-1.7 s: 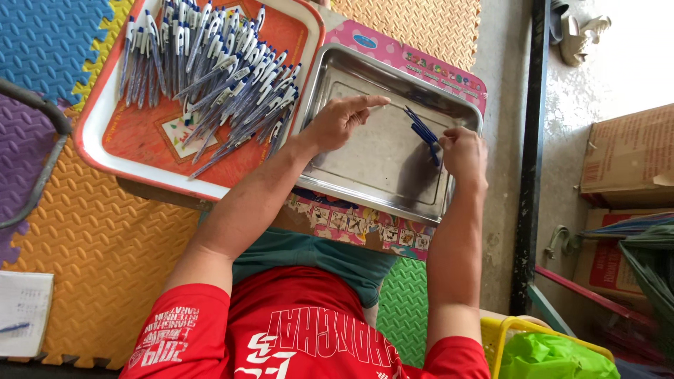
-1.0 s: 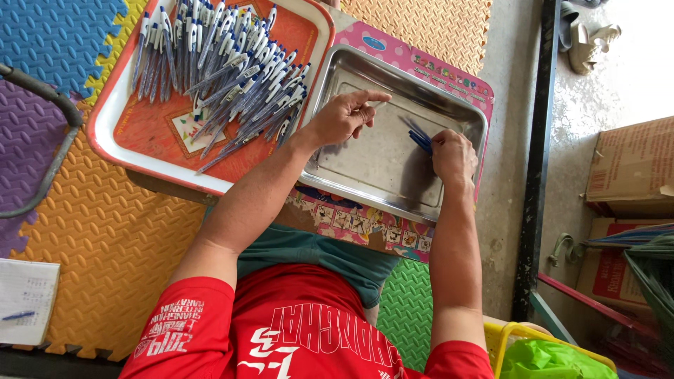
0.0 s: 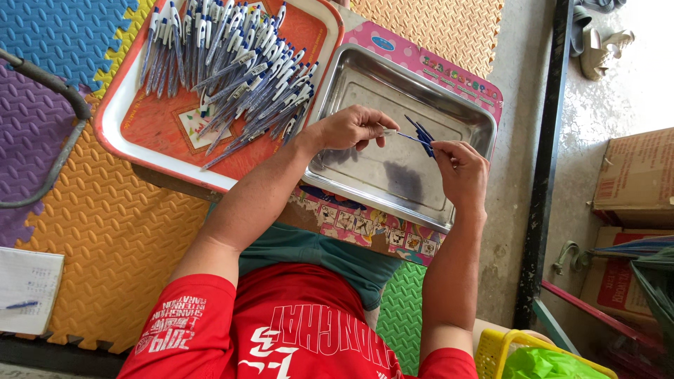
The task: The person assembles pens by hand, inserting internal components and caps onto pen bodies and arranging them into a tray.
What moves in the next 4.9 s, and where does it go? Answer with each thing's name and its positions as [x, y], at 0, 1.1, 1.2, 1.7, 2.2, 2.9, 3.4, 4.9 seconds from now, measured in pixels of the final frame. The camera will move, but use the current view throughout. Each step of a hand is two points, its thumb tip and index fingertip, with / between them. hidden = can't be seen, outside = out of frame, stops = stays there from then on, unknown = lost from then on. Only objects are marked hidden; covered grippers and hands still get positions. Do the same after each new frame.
short blue pen plunger: hidden [442, 155] [438, 156] [406, 135] [403, 143] [401, 137] [395, 132] hidden
left hand: [381, 130]/[397, 129] [382, 128]/[401, 120] [384, 133]/[402, 125] [381, 134]/[398, 129] [377, 141]/[396, 136] [374, 137]/[396, 132] [375, 131]/[396, 127] [338, 69]/[341, 62]
right hand: [438, 152]/[433, 145] [448, 168]/[449, 166] [442, 165]/[442, 163] [420, 141]/[416, 136] [421, 148]/[413, 142] [409, 137]/[413, 134] [391, 136]/[393, 134] [330, 137]/[333, 122]

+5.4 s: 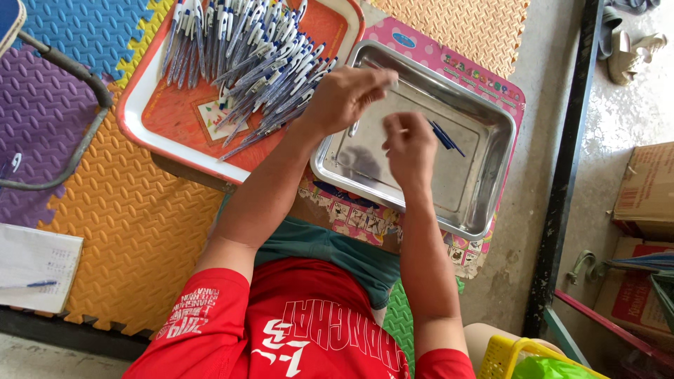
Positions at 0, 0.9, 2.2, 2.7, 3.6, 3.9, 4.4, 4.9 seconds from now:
clear pen barrel with white clip: [371, 93] [379, 135] [375, 143] [374, 140] [370, 147] [376, 139] [375, 148] [375, 135]
thin blue ink refill: [448, 140] hidden [441, 134] [436, 141] [415, 143] hidden hidden hidden
short blue pen plunger: [428, 147] [428, 147] [428, 147] [428, 147] [428, 147] [428, 147] [436, 122] [421, 112]
left hand: [388, 92]/[396, 72] [390, 121]/[409, 107] [389, 129]/[404, 125] [389, 130]/[406, 129] [388, 140]/[403, 141] [391, 127]/[410, 122] [392, 131]/[413, 122] [389, 127]/[407, 122]
right hand: [388, 120]/[386, 124] [443, 117]/[446, 106] [461, 151]/[460, 148] [463, 159]/[461, 153] [448, 139]/[439, 137] [458, 135]/[461, 129] [446, 136]/[437, 123] [431, 120]/[427, 113]

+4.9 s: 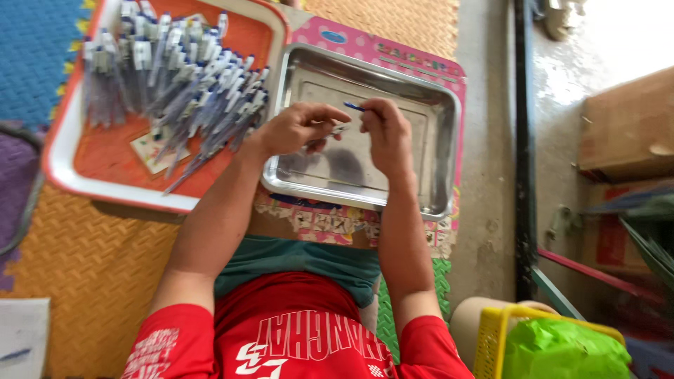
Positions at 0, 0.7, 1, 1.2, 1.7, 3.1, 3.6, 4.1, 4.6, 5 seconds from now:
clear pen barrel with white clip: [319, 138] [320, 132] [318, 133] [318, 135] [322, 134] [328, 128] [327, 124] hidden hidden hidden
clear pen barrel with white clip: hidden hidden hidden hidden hidden hidden hidden [294, 119] [297, 114] [305, 94]
short blue pen plunger: [355, 107] [355, 122] [353, 122] [356, 122] [354, 120] [358, 119] hidden hidden hidden hidden
left hand: [330, 127]/[347, 119] [328, 124]/[344, 119] [329, 125]/[345, 121] [330, 125]/[346, 121] [333, 125]/[346, 120] [331, 132]/[349, 107] [336, 127]/[352, 103] [277, 72]/[280, 51] [221, 54]/[222, 38] [316, 93]/[320, 72]
right hand: [368, 113]/[363, 107] [371, 114]/[365, 119] [366, 118]/[367, 113] [366, 118]/[374, 110] [364, 116]/[369, 115] [365, 118]/[375, 119] [353, 120]/[359, 120] [387, 105]/[385, 103] [311, 130]/[309, 126] [344, 123]/[332, 126]

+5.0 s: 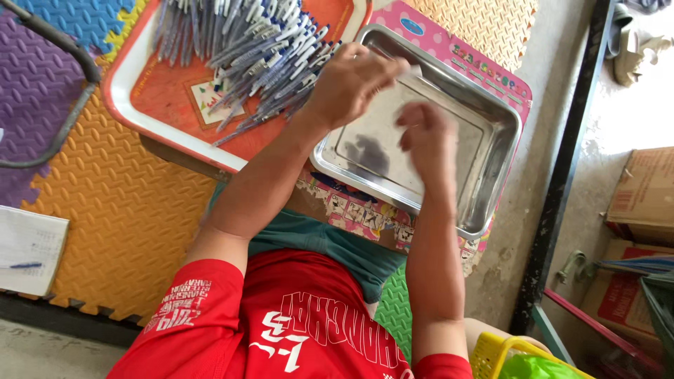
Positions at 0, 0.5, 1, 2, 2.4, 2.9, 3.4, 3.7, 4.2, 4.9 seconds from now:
clear pen barrel with white clip: [388, 78] [380, 83] [396, 113] [390, 124] [386, 118] [385, 113] [386, 105] [386, 110] [390, 118] [390, 114]
short blue pen plunger: [450, 134] [450, 134] [447, 133] [442, 131] [449, 131] [458, 131] [469, 131] [465, 132] [451, 125] [433, 117]
left hand: [391, 79]/[406, 58] [394, 89]/[403, 82] [407, 114]/[411, 115] [399, 116]/[410, 110] [392, 112]/[407, 102] [392, 111]/[407, 104] [391, 106]/[407, 100] [391, 111]/[408, 106] [393, 122]/[410, 117] [395, 116]/[411, 110]
right hand: [413, 117]/[400, 118] [380, 146]/[382, 138] [424, 125]/[425, 119] [446, 134]/[443, 132] [448, 129]/[450, 125] [441, 124]/[444, 121] [460, 124]/[453, 117] [453, 125]/[447, 118] [431, 116]/[431, 99] [434, 127]/[432, 108]

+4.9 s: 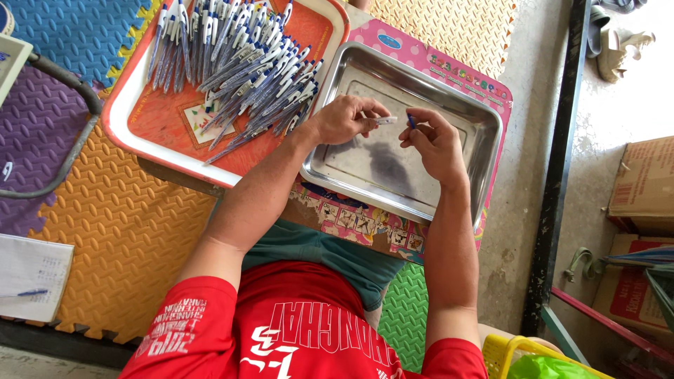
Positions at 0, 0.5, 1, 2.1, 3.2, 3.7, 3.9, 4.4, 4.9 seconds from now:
clear pen barrel with white clip: [369, 121] [368, 119] [369, 123] [388, 137] [390, 160] [379, 197] [376, 200] [370, 213] [369, 217]
short blue pen plunger: [412, 122] [405, 122] [403, 127] [413, 118] [412, 143] [408, 180] [405, 181] [402, 192] [398, 203]
left hand: [376, 123]/[390, 117] [377, 121]/[390, 117] [378, 122]/[390, 118] [390, 138]/[400, 122] [394, 165]/[404, 144] [372, 206]/[391, 181] [374, 209]/[388, 185] [368, 222]/[385, 199] [365, 226]/[381, 204]
right hand: [414, 131]/[410, 114] [415, 130]/[414, 123] [413, 133]/[412, 126] [426, 109]/[426, 106] [419, 142]/[417, 136] [417, 181]/[423, 178] [414, 185]/[416, 180] [403, 206]/[400, 200] [405, 203]/[403, 199]

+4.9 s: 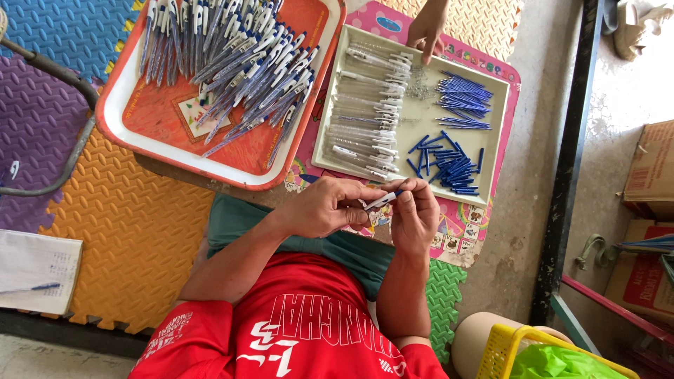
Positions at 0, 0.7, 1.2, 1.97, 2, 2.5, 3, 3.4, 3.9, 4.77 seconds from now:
clear pen barrel with white clip: [366, 207] [360, 211] [364, 206] [185, 96] stops
clear pen barrel with white clip: hidden hidden hidden hidden hidden hidden hidden hidden [369, 72] [377, 99]
orange tray with white rim: [218, 80] [218, 80] [218, 80] [220, 67] [219, 67] [212, 41] [216, 47] stops
left hand: [365, 217]/[382, 194] [365, 219]/[381, 195] [372, 208]/[383, 189] [297, 167]/[292, 144] [298, 169]/[294, 146] [298, 144]/[289, 121] [360, 168]/[367, 152] [353, 105]/[370, 91] [362, 81]/[370, 73] [375, 106]/[381, 100]
right hand: [407, 192]/[405, 187] [394, 197]/[390, 194] [397, 204]/[401, 189] [392, 186]/[397, 179] [392, 185]/[398, 176] [375, 172]/[379, 164] [369, 164]/[376, 161] [445, 121]/[448, 121] [413, 117]/[415, 114] [428, 100]/[428, 93]

